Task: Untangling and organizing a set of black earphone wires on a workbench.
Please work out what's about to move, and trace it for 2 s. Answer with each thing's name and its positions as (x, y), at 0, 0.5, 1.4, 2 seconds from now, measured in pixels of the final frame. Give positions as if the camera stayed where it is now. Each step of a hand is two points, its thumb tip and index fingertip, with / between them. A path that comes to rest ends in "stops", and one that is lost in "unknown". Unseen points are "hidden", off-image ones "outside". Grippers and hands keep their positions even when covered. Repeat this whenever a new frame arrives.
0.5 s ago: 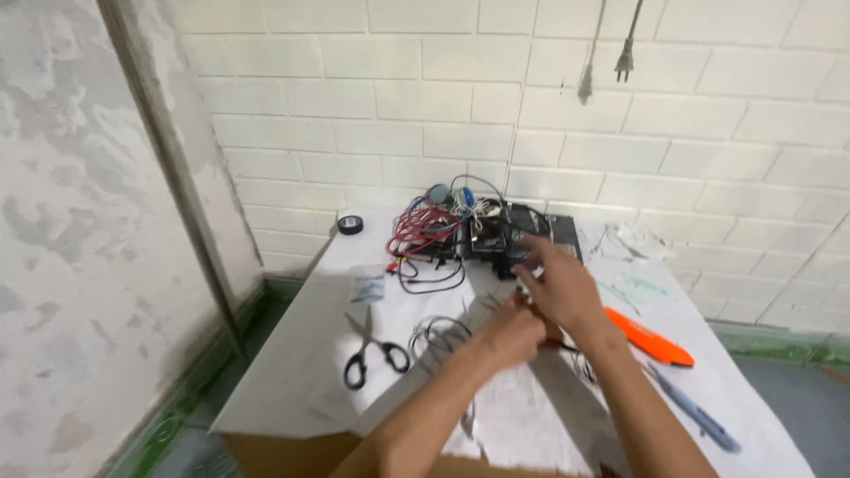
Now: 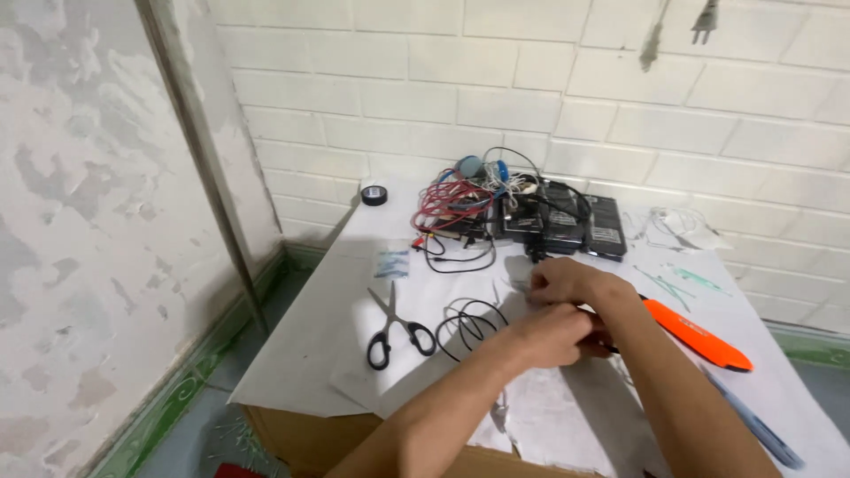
black wired earphones: (595, 345) (573, 323) (580, 313) (551, 291)
small thin metal tool: (523, 288) (640, 235) (618, 252) hidden
left hand: (577, 355)/(578, 353) (560, 319)/(563, 319) (566, 312)/(573, 314) (556, 295)/(565, 282)
right hand: (530, 299)/(538, 294) (637, 249)/(640, 229) (614, 265)/(619, 260) (588, 289)/(582, 283)

